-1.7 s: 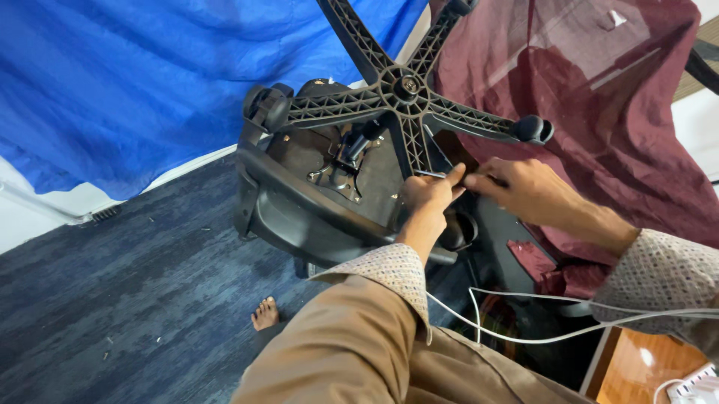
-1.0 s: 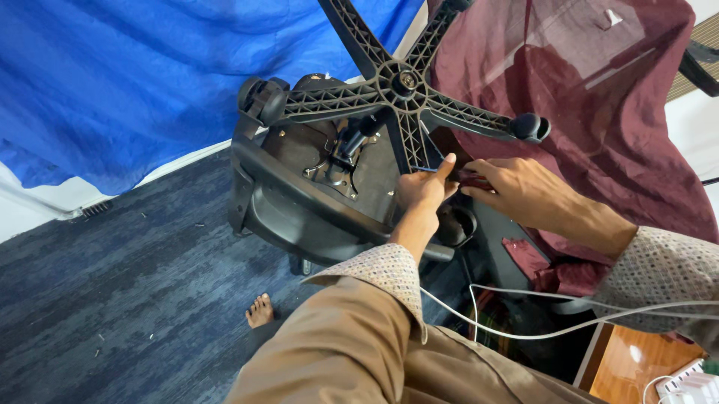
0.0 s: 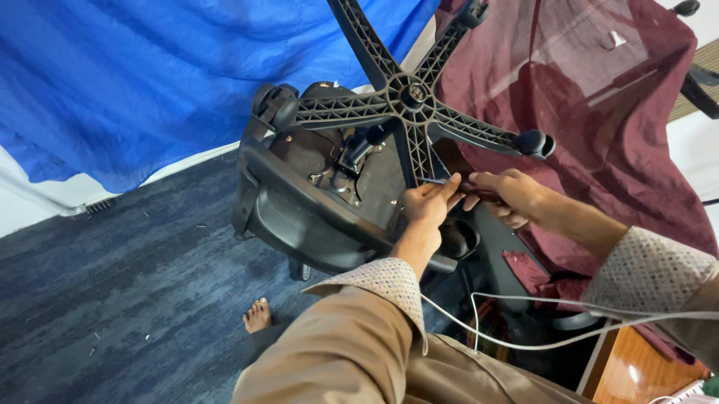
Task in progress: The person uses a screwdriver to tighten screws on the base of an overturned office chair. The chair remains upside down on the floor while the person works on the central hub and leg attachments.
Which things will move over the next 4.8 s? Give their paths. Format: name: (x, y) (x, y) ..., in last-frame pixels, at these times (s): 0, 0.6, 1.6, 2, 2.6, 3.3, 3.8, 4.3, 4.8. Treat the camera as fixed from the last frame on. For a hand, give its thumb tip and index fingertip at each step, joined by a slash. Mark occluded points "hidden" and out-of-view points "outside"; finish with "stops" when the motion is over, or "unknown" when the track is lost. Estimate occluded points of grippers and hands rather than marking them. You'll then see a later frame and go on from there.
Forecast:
left hand: (459, 174)/(455, 183) (455, 178)/(451, 183) (452, 177)/(455, 185) (449, 177)/(446, 196) (453, 178)/(449, 192) (447, 185)/(442, 196) (450, 185)/(446, 198) stops
right hand: (471, 173)/(467, 207) (467, 175)/(468, 203) (468, 187)/(471, 204) (468, 217)/(475, 189) (467, 212)/(471, 186) (467, 212)/(469, 197) (468, 218)/(469, 189) (471, 193)/(476, 190) (471, 185)/(466, 213)

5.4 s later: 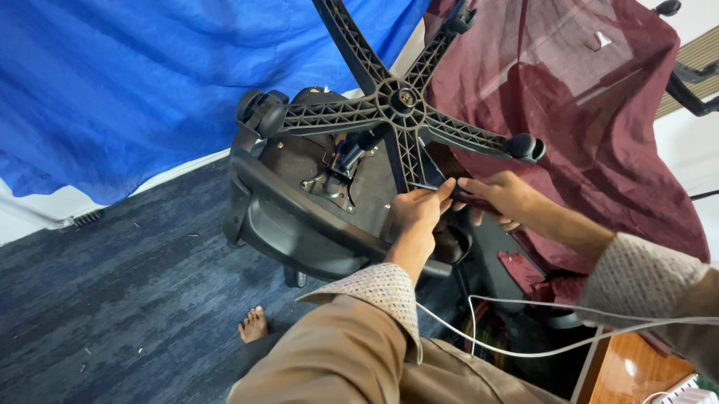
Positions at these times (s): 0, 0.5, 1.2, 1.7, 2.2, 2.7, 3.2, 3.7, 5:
screwdriver with dark red handle: (461, 195) (461, 198) (460, 198) (465, 201) (472, 177) (472, 175) (480, 171) (496, 167) (465, 182)
left hand: (453, 182)/(449, 188) (451, 185)/(445, 190) (453, 184)/(446, 190) (456, 185)/(448, 188) (416, 181)/(408, 181) (414, 199)/(410, 187) (419, 196)/(408, 187) (420, 195)/(414, 183) (449, 168)/(453, 175)
right hand: (466, 184)/(465, 207) (460, 188)/(469, 210) (469, 181)/(466, 205) (471, 192)/(470, 212) (484, 185)/(486, 166) (484, 180)/(487, 164) (493, 175)/(499, 154) (515, 170)/(522, 150) (467, 177)/(473, 194)

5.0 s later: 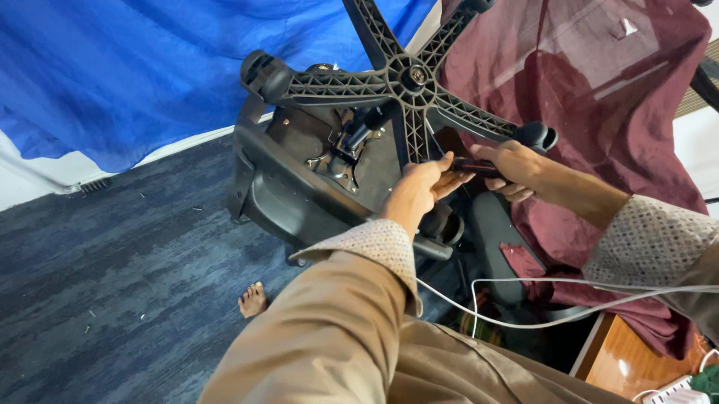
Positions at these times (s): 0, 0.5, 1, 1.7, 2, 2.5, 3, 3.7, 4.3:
screwdriver with dark red handle: (467, 166) (469, 166) (467, 169) (465, 167) (462, 148) (461, 152) (454, 147) (452, 135) (444, 140)
black five-legged chair base with casters: (412, 80) (418, 79) (412, 86) (407, 84) (399, 73) (411, 70) (404, 69) (410, 64) (404, 65)
left hand: (451, 154)/(455, 161) (463, 158)/(467, 161) (456, 161)/(451, 169) (441, 155)/(443, 165) (436, 144)/(443, 145) (433, 135)/(443, 133) (432, 134)/(444, 135) (432, 133)/(442, 136) (423, 129)/(437, 133)
right hand: (470, 161)/(474, 180) (472, 164)/(485, 185) (467, 179)/(475, 166) (461, 177)/(471, 184) (451, 152)/(481, 184) (457, 142)/(454, 167) (455, 138)/(477, 165) (460, 135)/(465, 142) (462, 139)/(444, 138)

